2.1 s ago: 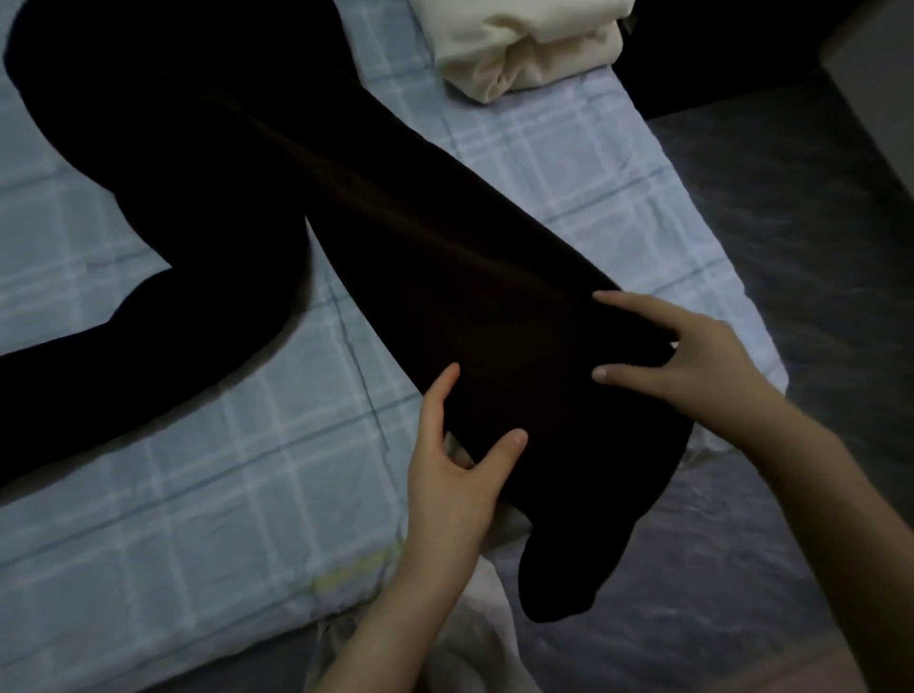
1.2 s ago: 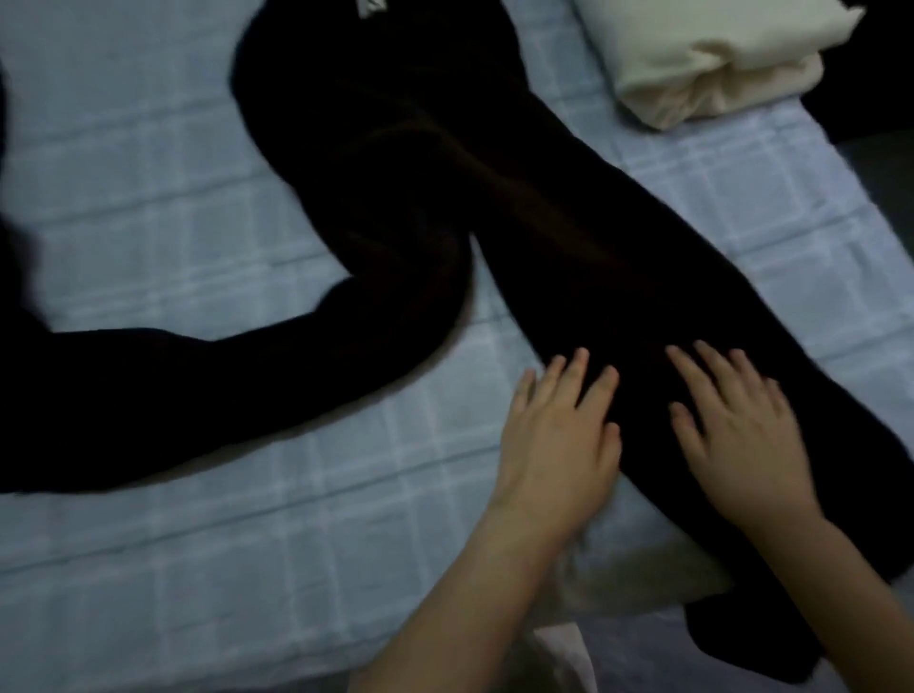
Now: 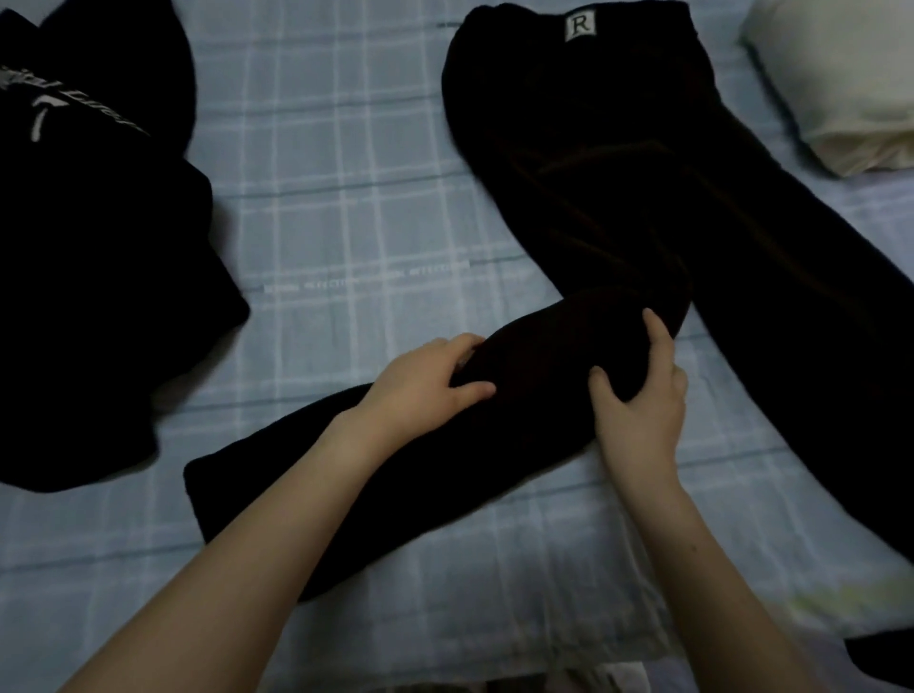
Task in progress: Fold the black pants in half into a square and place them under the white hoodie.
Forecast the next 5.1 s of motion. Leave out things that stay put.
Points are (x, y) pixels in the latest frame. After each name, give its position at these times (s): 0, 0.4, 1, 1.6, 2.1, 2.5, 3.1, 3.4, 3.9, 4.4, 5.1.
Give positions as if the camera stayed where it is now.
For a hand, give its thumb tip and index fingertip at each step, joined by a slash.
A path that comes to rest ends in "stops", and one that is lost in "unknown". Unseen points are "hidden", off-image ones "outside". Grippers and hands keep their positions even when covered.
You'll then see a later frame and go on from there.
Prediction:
black pants: (671, 243) (649, 242) (638, 249) (651, 265) (634, 298) (633, 289) (627, 283) (609, 289) (637, 292) (788, 309) (778, 337)
left hand: (493, 385)/(489, 356) (468, 494)/(448, 509) (453, 447)/(442, 425) (455, 592)/(453, 563) (455, 622)/(404, 551) (456, 561)/(398, 472) (425, 355)/(420, 308) (440, 298)/(439, 259) (532, 266)/(509, 184) (900, 196)/(850, 103) (842, 237)/(800, 175)
right hand: (598, 362)/(651, 307) (597, 438)/(625, 372) (588, 423)/(608, 377) (579, 541)/(583, 465) (609, 558)/(626, 473) (613, 522)/(637, 443) (528, 424)/(546, 409) (412, 445)/(444, 370) (552, 443)/(539, 348) outside outside

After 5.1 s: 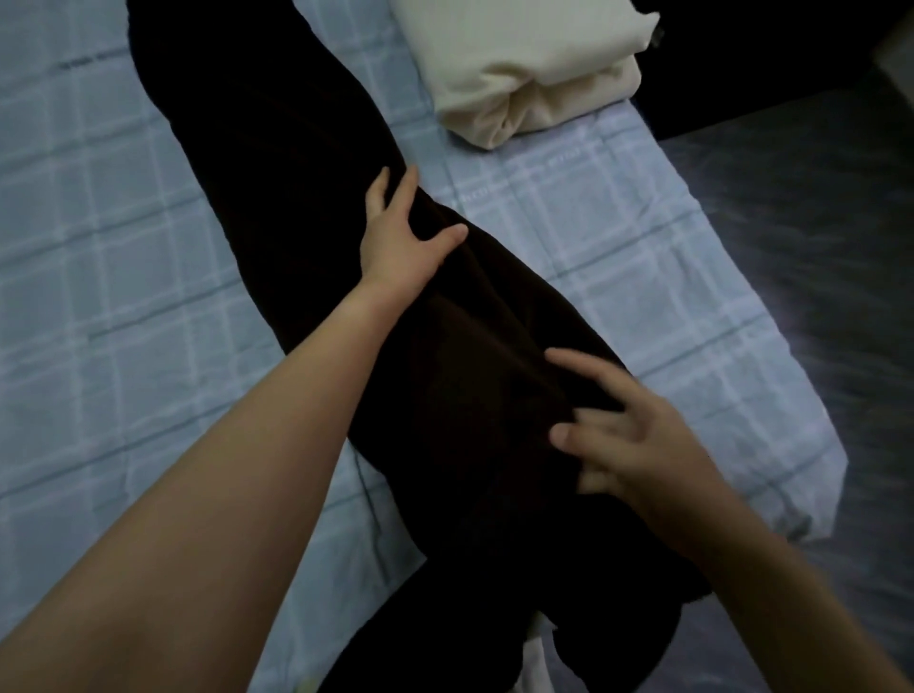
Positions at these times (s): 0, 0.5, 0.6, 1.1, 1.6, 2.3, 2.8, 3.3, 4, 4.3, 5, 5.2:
black pants: (428, 343) (435, 343) (454, 350) (416, 301) (445, 345) (491, 405) (522, 430) (545, 452) (582, 521) (549, 464) (546, 469) (512, 422)
left hand: (460, 225)/(410, 164) (471, 253)/(442, 182) (465, 292)/(451, 233) (478, 364)/(466, 311) (475, 426)/(471, 361) (520, 560)/(440, 502) (528, 589)/(461, 530) (594, 644)/(528, 561) outside/(568, 657) outside/(578, 665) (601, 675)/(490, 588) (574, 622)/(465, 563)
right hand: (551, 439)/(548, 355) (583, 391)/(579, 354) (585, 393)/(580, 354) (561, 454)/(598, 404) (644, 531)/(620, 494) (699, 489)/(694, 482) (719, 553)/(737, 532) (774, 646)/(800, 611) outside (736, 635)/(751, 616) (752, 511)/(769, 510) (721, 495)/(726, 490)

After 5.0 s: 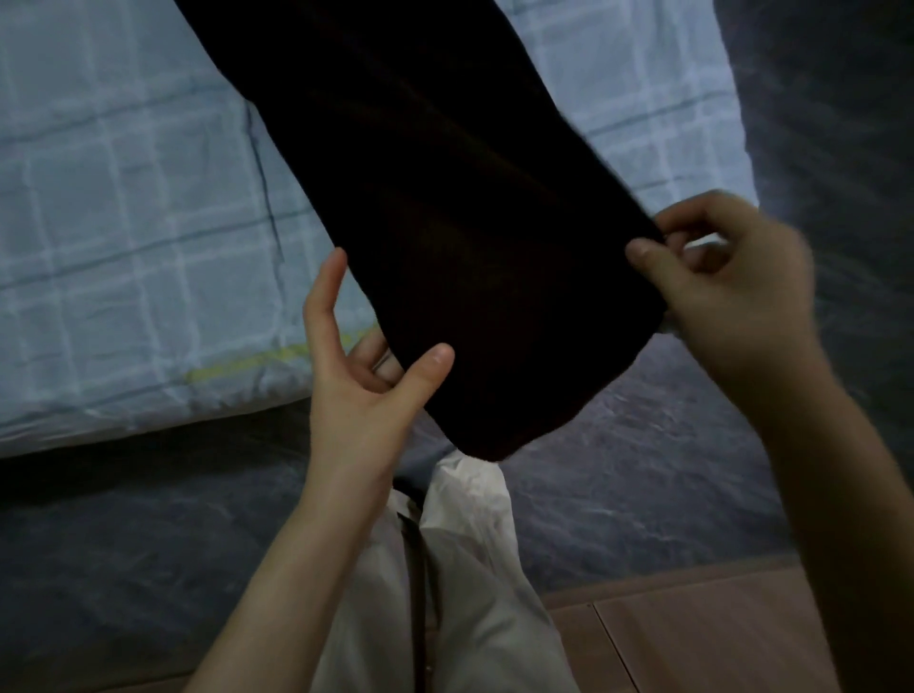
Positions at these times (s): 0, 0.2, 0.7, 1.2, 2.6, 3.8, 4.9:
black pants: (421, 143) (411, 127) (358, 157) (367, 224) (411, 363) outside outside
left hand: (445, 353)/(351, 260) (443, 335)/(351, 276) (346, 374)/(363, 348) (381, 437)/(323, 382) (461, 640)/(375, 513) (280, 133)/(180, 38) outside
right hand: (632, 244)/(646, 237) (616, 252)/(625, 254) (541, 334)/(528, 334) (499, 401)/(501, 363) (539, 642)/(535, 500) (306, 118)/outside outside

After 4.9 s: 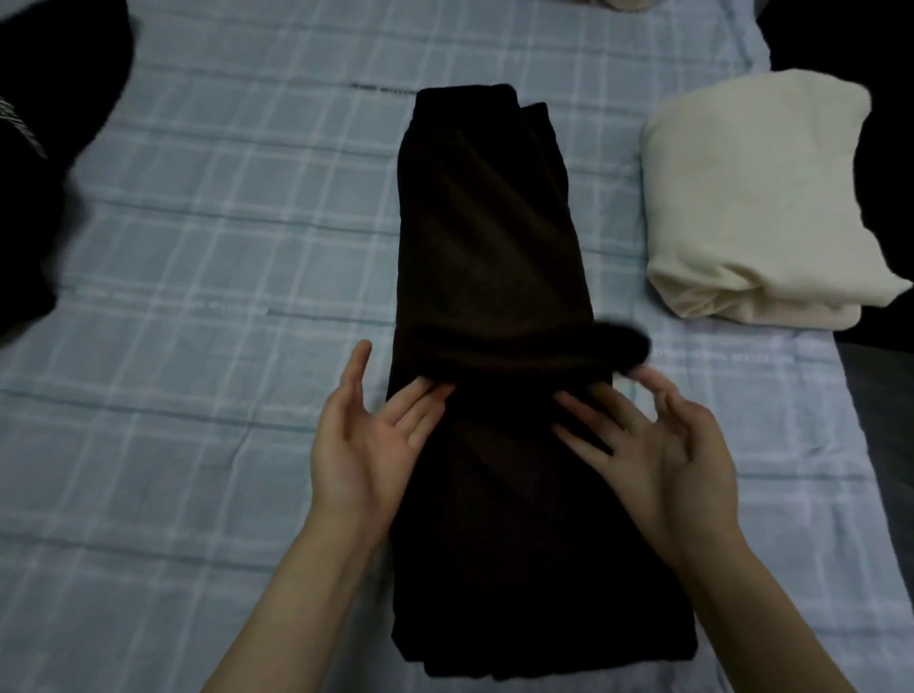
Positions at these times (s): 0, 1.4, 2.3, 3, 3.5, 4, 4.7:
black pants: (507, 414) (508, 330) (500, 316) (439, 591) (491, 432) (499, 348) (497, 341)
left hand: (367, 368)/(374, 336) (440, 190)/(414, 149) (456, 469)/(404, 397) outside/(297, 621) (445, 419)/(431, 299) (469, 279)/(465, 241) (450, 268)/(449, 226)
right hand: (651, 391)/(617, 370) (537, 195)/(553, 141) (600, 462)/(615, 377) outside (567, 443)/(611, 382) (538, 288)/(544, 242) (537, 281)/(546, 234)

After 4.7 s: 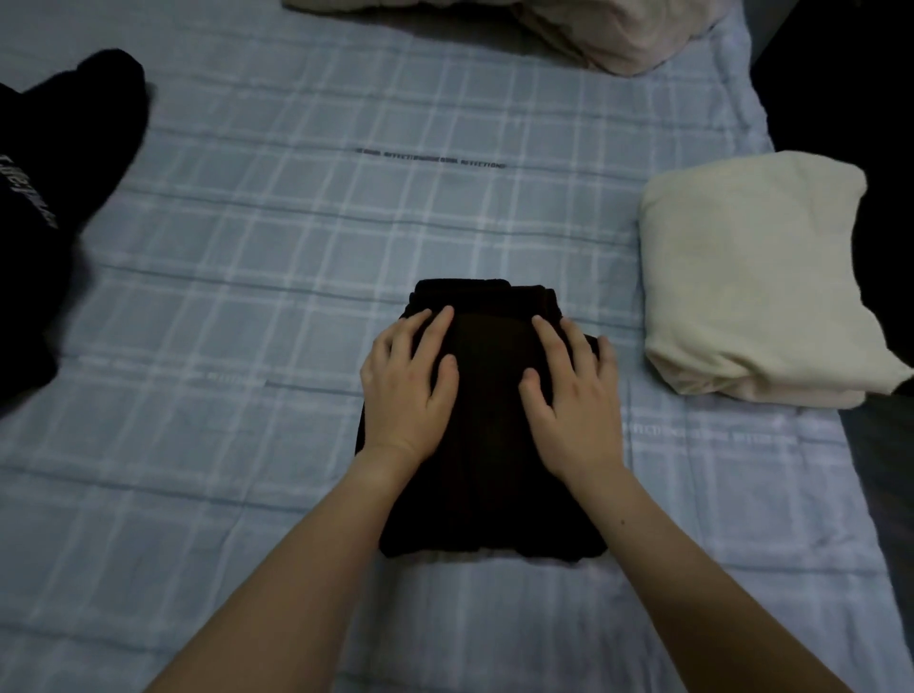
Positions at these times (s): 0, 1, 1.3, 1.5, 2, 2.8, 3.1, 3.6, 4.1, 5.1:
black pants: (493, 426) (497, 433) (612, 588) (785, 651) (705, 543) (735, 524) (731, 529) (718, 532) (736, 467) (736, 467)
left hand: (446, 353)/(446, 307) (422, 422)/(390, 351) (546, 612)/(499, 484) (752, 657)/(668, 506) (767, 607)/(699, 493) outside/(679, 615) outside/(672, 615) (686, 577)/(654, 515) (763, 561)/(755, 484) unknown
right hand: (533, 369)/(543, 316) (574, 447)/(614, 378) (764, 657)/(853, 553) outside outside outside outside outside (851, 575)/(867, 508) unknown

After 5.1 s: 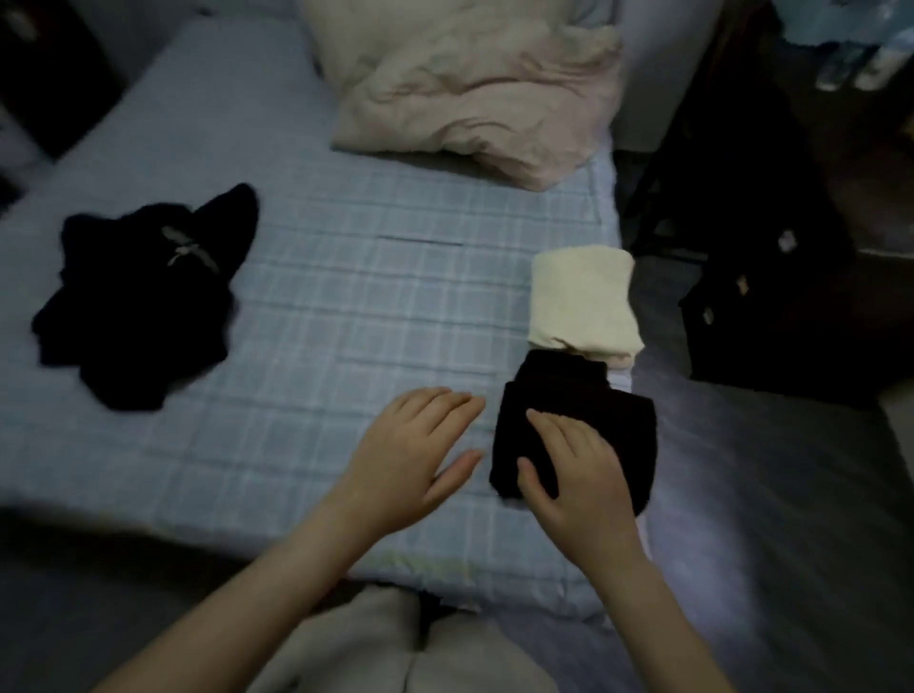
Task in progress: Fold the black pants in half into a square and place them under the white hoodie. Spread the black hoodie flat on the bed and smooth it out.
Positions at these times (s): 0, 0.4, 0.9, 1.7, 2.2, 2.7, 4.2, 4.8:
black hoodie with white lettering: (143, 297) (143, 297) (143, 297) (143, 297) (143, 297) (143, 297) (123, 292) (100, 304)
left hand: (477, 445)/(473, 403) (260, 457)/(256, 416) outside outside outside outside (106, 318)/(127, 302) (46, 347)/(69, 342)
right hand: (524, 460)/(533, 419) (326, 447)/(334, 404) outside outside outside outside (124, 306)/(152, 295) (59, 358)/(81, 354)

